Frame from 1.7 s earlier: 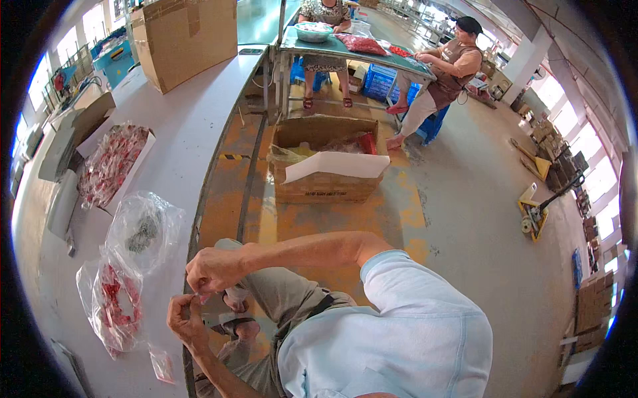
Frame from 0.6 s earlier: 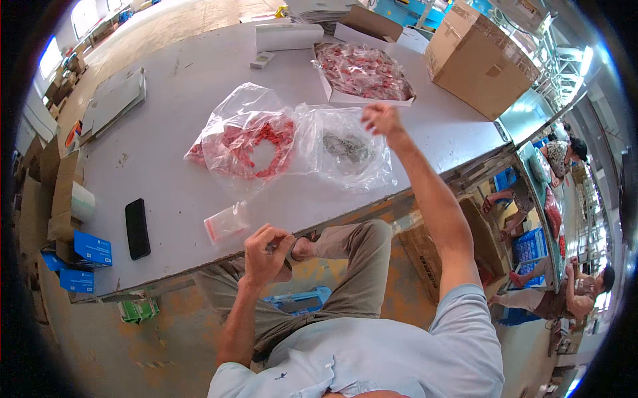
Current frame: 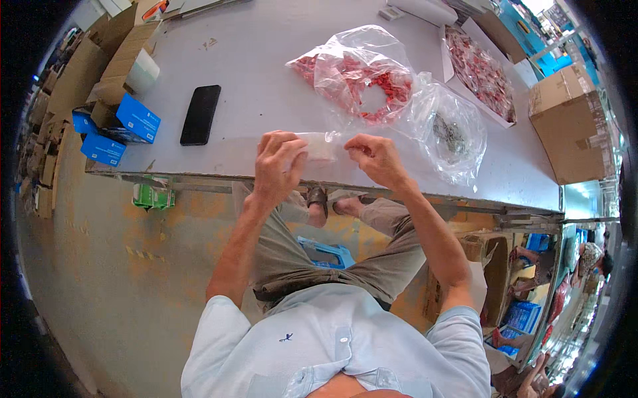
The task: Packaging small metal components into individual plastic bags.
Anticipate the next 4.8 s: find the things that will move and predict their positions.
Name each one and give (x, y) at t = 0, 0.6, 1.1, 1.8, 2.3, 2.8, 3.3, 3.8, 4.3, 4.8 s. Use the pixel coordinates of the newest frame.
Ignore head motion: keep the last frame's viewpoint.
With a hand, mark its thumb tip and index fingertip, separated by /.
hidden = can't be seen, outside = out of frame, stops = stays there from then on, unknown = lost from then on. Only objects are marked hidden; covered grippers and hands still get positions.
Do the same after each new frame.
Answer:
small empty clear zip bag: hidden (318, 144) (326, 144) (341, 146) (375, 164) (383, 190) (403, 191) (417, 198) (431, 217) (434, 221)
left hand: (302, 152)/(302, 145) (305, 154)/(302, 149) (303, 153)/(301, 149) (303, 152)/(299, 147) (350, 155)/(350, 148) (369, 170)/(368, 171) (392, 183)/(385, 185) (411, 202)/(408, 201) (424, 216)/(421, 216) (427, 223)/(423, 224)
right hand: (350, 151)/(347, 146) (323, 144)/(331, 144) (331, 142)/(334, 142) (353, 141)/(351, 143) (391, 160)/(388, 160) (402, 185)/(400, 186) (418, 199)/(421, 198) (424, 207)/(423, 207) (439, 228)/(437, 228) (437, 237)/(436, 235)

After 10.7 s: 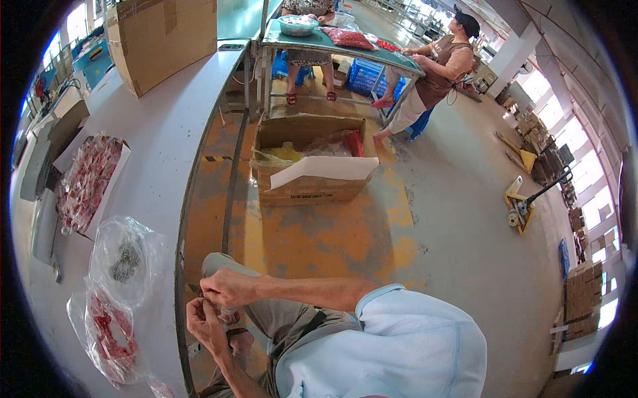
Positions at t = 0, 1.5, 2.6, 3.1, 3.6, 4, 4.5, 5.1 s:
small empty clear zip bag: (203, 296) (212, 295) (216, 292) (226, 290) (234, 296) (238, 302) (237, 303) (233, 298)
left hand: (203, 300)/(207, 304) (213, 299)/(214, 298) (216, 295)/(219, 298) (222, 292)/(224, 296) (232, 300)/(234, 301) (239, 305)/(240, 304) (236, 305)/(239, 306) (230, 299)/(232, 304)
right hand: (209, 297)/(215, 295) (217, 295)/(221, 293) (223, 294)/(227, 291) (233, 291)/(238, 288) (239, 296)/(247, 294) (244, 301)/(251, 298) stops

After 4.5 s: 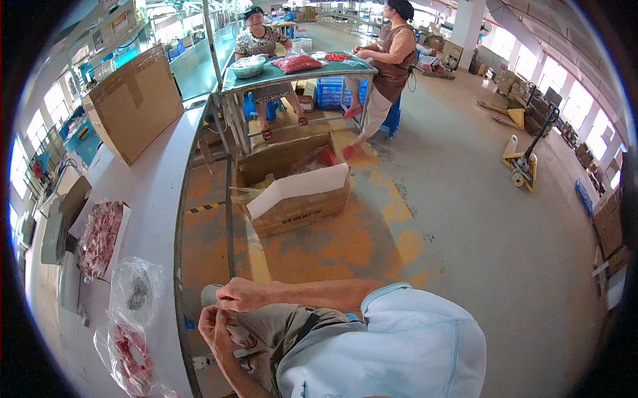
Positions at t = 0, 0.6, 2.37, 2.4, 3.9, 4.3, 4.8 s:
small empty clear zip bag: (218, 305) (217, 303) (221, 304) (221, 304) hidden (221, 282) (226, 289)
left hand: (218, 308)/(222, 309) (215, 305)/(218, 309) (222, 306)/(226, 308) (222, 307)/(226, 308) (212, 312)/(216, 315) (208, 289)/(210, 287) (229, 292)/(230, 291)
right hand: (222, 304)/(229, 302) (223, 303)/(228, 300) (224, 306)/(230, 304) (224, 306)/(230, 304) (225, 295)/(228, 293) (226, 272)/(229, 278) (228, 286)/(230, 287)

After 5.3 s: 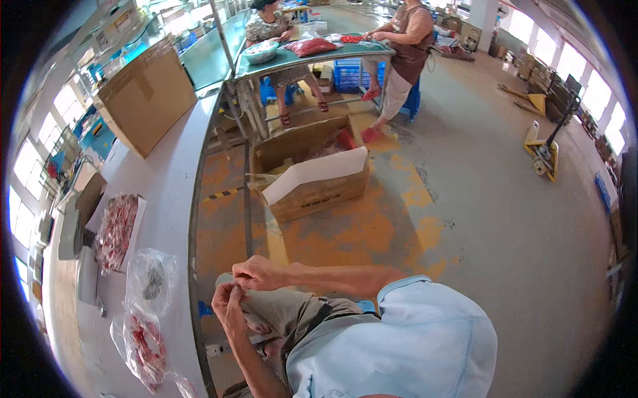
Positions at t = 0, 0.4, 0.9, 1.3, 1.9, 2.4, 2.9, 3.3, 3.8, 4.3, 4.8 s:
small empty clear zip bag: (235, 282) (242, 283) (242, 286) (240, 284) (244, 283) (244, 285) (249, 283) (245, 281) (239, 278) (239, 278) (245, 283)
left hand: (235, 285)/(237, 286) (240, 282)/(243, 287) (241, 288)/(244, 292) (239, 287)/(242, 290) (243, 284)/(246, 287) (243, 287)/(246, 291) (247, 284)/(247, 286) (236, 286)/(238, 287) (240, 290)/(232, 281) (241, 288)/(237, 280) (246, 292)/(245, 290)
right hand: (237, 284)/(241, 280) (242, 286)/(252, 287) (249, 287)/(251, 285) (248, 288)/(253, 285) (246, 284)/(254, 282) (247, 286)/(253, 286) (250, 283)/(255, 280) (247, 276)/(255, 280) (242, 272)/(250, 276) (240, 277)/(247, 275) (242, 282)/(250, 280)

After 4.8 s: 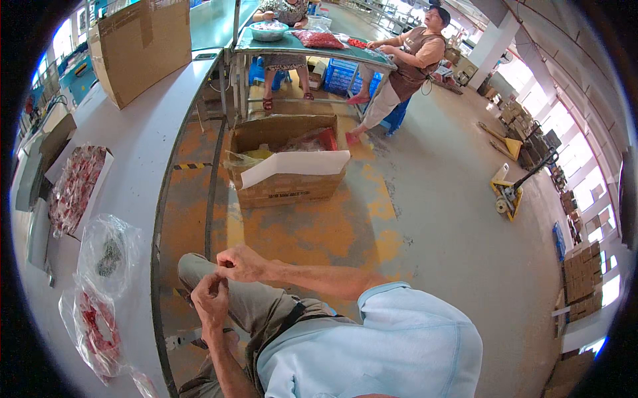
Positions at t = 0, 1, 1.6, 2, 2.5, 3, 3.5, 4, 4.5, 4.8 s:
small empty clear zip bag: (219, 271) (214, 282) (191, 287) (150, 305) (128, 326) (128, 325) (130, 323) (131, 323) (127, 324) (120, 329)
small metal component: hidden hidden hidden hidden hidden hidden hidden (110, 261) (101, 262) (100, 295)
left hand: (220, 281)/(218, 279) (212, 294)/(214, 291) (194, 297)/(193, 295) (156, 316)/(152, 314) (136, 332)/(133, 332) (137, 333)/(133, 332) (139, 331)/(135, 330) (139, 331)/(136, 330) (136, 332)/(132, 331) (126, 333)/(123, 332)
right hand: (217, 270)/(225, 268) (217, 276)/(220, 278) (215, 266)/(219, 271) (216, 271)/(216, 274) (124, 299)/(123, 298) (96, 246)/(97, 247) (113, 263)/(111, 257) (112, 262)/(113, 259) (101, 262)/(103, 261) (101, 293)/(103, 294)

